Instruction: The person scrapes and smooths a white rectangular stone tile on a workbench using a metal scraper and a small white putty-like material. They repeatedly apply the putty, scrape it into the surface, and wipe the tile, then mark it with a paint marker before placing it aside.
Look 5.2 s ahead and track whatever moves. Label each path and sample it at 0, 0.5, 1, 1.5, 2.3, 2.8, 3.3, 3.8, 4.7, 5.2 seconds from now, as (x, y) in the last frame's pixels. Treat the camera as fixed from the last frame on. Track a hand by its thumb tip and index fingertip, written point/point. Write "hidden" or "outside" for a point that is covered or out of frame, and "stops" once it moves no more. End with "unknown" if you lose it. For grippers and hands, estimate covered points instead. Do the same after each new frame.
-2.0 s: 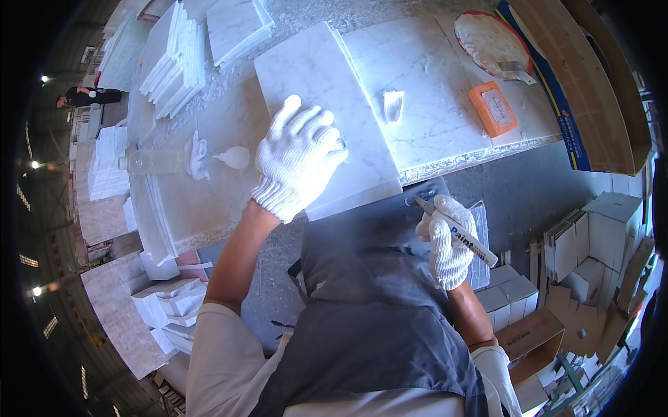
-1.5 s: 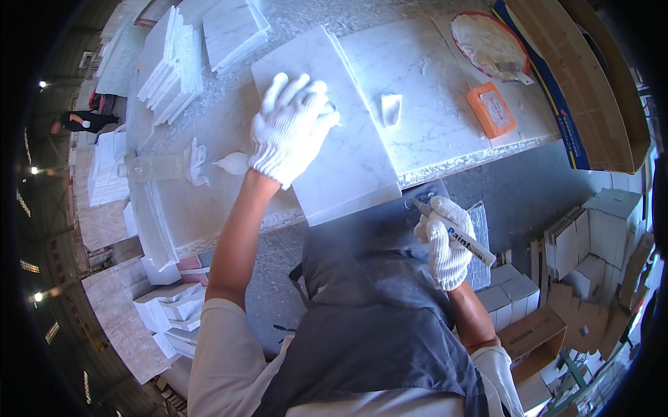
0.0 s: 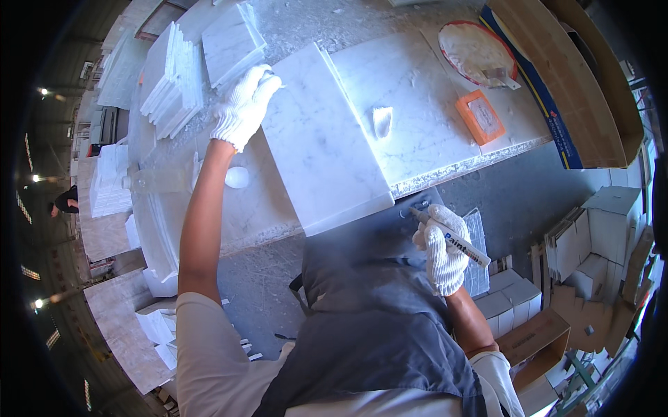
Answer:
white paint marker: (452, 238) (472, 220) (443, 222) (449, 219) (444, 135) (414, 59) stops
flat metal scraper blade: (505, 79) (505, 79) (505, 79) (505, 79) (505, 79) (505, 79) (503, 76) (379, 150) (331, 71) (306, 72)
small grey marker cap: hidden (369, 214) (377, 215) (399, 223) (409, 146) (416, 84) stops
left hand: (282, 85)/(276, 80) (376, 231)/(380, 210) (374, 227)/(369, 204) (382, 233)/(382, 216) (400, 155)/(390, 143) (375, 120)/(368, 79) (342, 159)/(330, 131) (364, 159)/(356, 141) (329, 153)/(320, 134) (320, 159)/(313, 138)
right hand: (425, 231)/(432, 209) (455, 210)/(450, 191) (432, 220)/(408, 200) (418, 219)/(406, 204) (453, 176)/(439, 165) (487, 153)/(493, 143) (520, 80)/(522, 76) (406, 160)/(406, 141) (352, 83)/(349, 71) (326, 74)/(323, 65)

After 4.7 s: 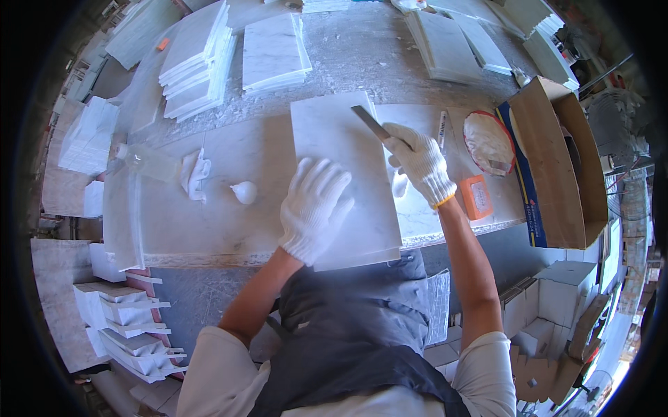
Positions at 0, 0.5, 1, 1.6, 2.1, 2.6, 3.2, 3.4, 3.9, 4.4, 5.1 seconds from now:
flat metal scraper blade: (371, 123) (343, 113) (336, 117) (335, 116) (341, 173) (339, 173) (340, 174) (340, 176) (408, 231) (427, 244) (408, 257)
left hand: (353, 199)/(351, 179) (341, 201)/(342, 181) (342, 200)/(342, 181) (341, 200)/(341, 181) (328, 198)/(315, 171) (327, 197)/(314, 170) (326, 196)/(311, 169) (324, 196)/(308, 169) (337, 204)/(331, 180) (407, 297)/(403, 280) (400, 284)/(395, 273)
right hand: (389, 142)/(386, 128) (365, 124)/(362, 113) (360, 126)/(354, 115) (357, 127)/(351, 115) (364, 186)/(357, 168) (361, 190)/(352, 173) (359, 192)/(349, 175) (358, 191)/(347, 175) (416, 245)/(408, 231) (428, 262)/(424, 253) (425, 271)/(425, 259)

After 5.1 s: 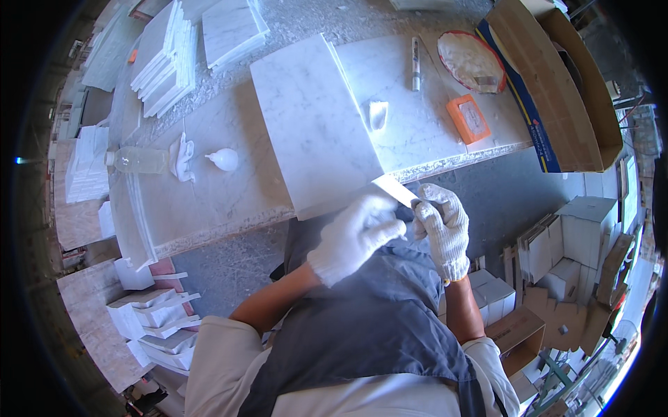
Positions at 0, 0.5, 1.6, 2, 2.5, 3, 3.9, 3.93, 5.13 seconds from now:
flat metal scraper blade: (397, 191) (389, 205) (429, 161) (515, 84) (494, 82) (502, 88) stops
left hand: (393, 223)/(387, 212) (378, 207)/(383, 201) (388, 227)/(391, 197) (352, 211)/(356, 194) (339, 207)/(339, 193) (291, 179)/(266, 158) (284, 158)/(281, 162) (284, 157)/(281, 161) (282, 143)/(284, 141)
right hand: (420, 206)/(419, 192) (391, 218)/(388, 209) (445, 179)/(442, 164) (522, 104)/(524, 94) (509, 85)/(511, 78) (365, 159)/(377, 130) (346, 175)/(359, 142) (346, 175)/(358, 142) (322, 176)/(321, 135)

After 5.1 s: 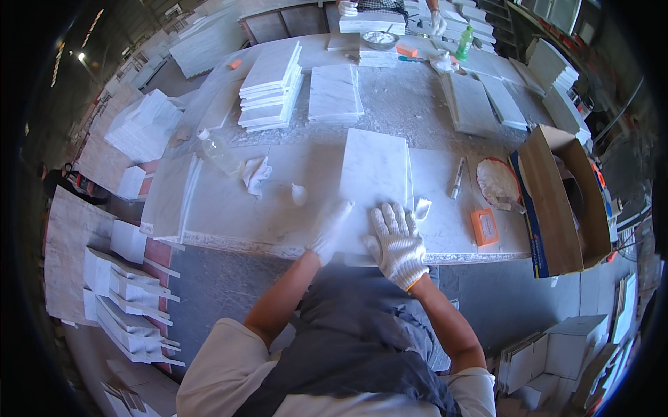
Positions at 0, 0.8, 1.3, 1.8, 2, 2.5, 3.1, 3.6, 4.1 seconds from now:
left hand: (346, 204)/(346, 203) (346, 203)/(350, 204) (346, 206)/(350, 209) (350, 206)/(355, 208) (350, 207)/(355, 209) (349, 205)/(354, 210) (346, 210)/(345, 213) (340, 217)/(336, 201) (374, 241)/(377, 221)
right hand: (371, 237)/(380, 208) (361, 223)/(370, 190) (366, 271)/(375, 243) (359, 250)/(371, 212) (354, 279)/(364, 249) (361, 232)/(369, 202) (367, 276)/(375, 249) (399, 292)/(403, 278) (431, 279)/(443, 254)

